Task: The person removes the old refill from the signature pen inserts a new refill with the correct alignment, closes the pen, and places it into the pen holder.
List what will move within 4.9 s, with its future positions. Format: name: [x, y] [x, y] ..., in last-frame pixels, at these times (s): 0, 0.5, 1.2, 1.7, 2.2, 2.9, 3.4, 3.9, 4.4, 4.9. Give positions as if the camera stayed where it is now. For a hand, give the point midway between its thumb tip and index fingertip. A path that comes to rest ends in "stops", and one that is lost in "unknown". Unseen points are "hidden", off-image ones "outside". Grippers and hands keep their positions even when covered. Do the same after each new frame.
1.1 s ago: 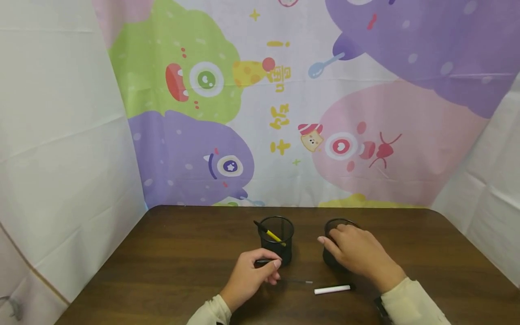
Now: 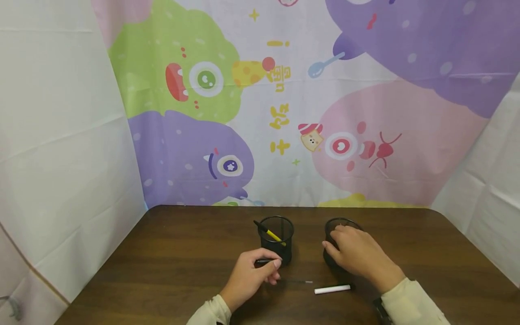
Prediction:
thin pen refill: hidden hidden hidden hidden hidden hidden [336, 209] [335, 206] [322, 220] [311, 236]
right hand: [325, 243] [324, 243] [323, 242] [321, 238] [321, 233] [324, 222] [327, 215] [329, 213] [317, 219] [308, 233]

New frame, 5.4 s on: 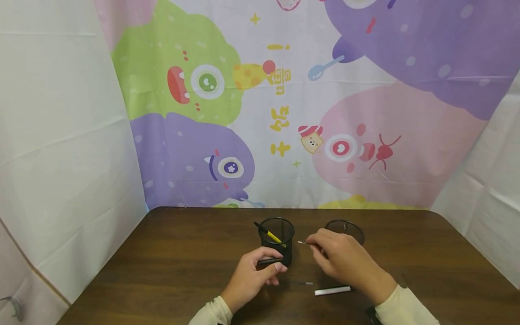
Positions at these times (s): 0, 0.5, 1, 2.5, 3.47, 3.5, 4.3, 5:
thin pen refill: [306, 243] [302, 251] [300, 255] [296, 264] [299, 264] [299, 264] [293, 263] [292, 265]
right hand: [304, 241] [299, 249] [298, 252] [290, 260] stops

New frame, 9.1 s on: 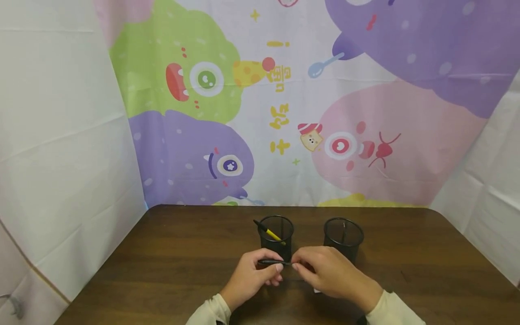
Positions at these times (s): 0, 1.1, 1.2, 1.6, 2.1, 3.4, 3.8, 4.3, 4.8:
white pen barrel: [317, 291] [317, 291] [317, 291] [317, 291] [317, 291] [321, 287] [321, 286] [319, 281] [319, 272]
right hand: [289, 260] [291, 260] [291, 260] [295, 263] [304, 271] [318, 282] [319, 281] [317, 275] [315, 269]

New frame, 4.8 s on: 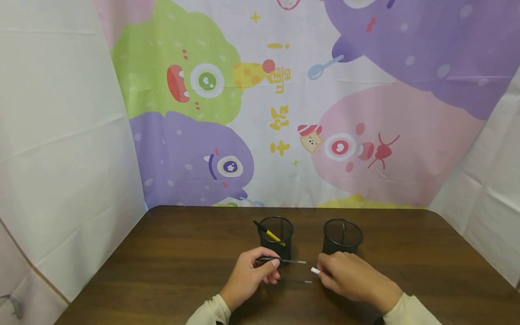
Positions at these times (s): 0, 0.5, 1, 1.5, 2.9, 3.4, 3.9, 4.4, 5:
white pen barrel: [318, 273] [318, 266] [318, 263] [317, 260] [315, 262] [314, 263] [312, 265] [310, 267] [308, 267]
right hand: [315, 270] [314, 263] [310, 258] [309, 256] [305, 257] [303, 259] [301, 261] [299, 261] [297, 263]

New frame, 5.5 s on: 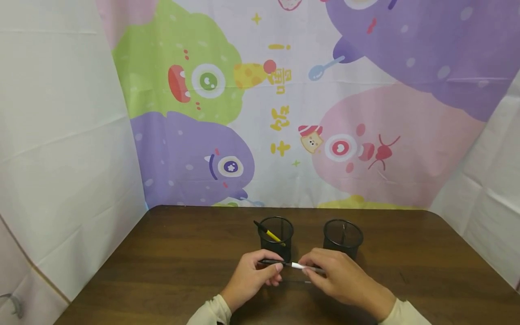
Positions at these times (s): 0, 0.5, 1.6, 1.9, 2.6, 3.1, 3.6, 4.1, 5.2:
white pen barrel: [307, 267] [305, 266] [298, 265] [297, 264] [294, 265] [292, 267] [291, 269] [298, 266] [297, 256]
left hand: [280, 259] [279, 259] [278, 258] [278, 259] [280, 260] [281, 262] [282, 262] [279, 260] [269, 247]
right hand: [297, 264] [295, 262] [288, 261] [287, 261] [287, 260] [288, 261] [287, 262] [289, 261] [294, 254]

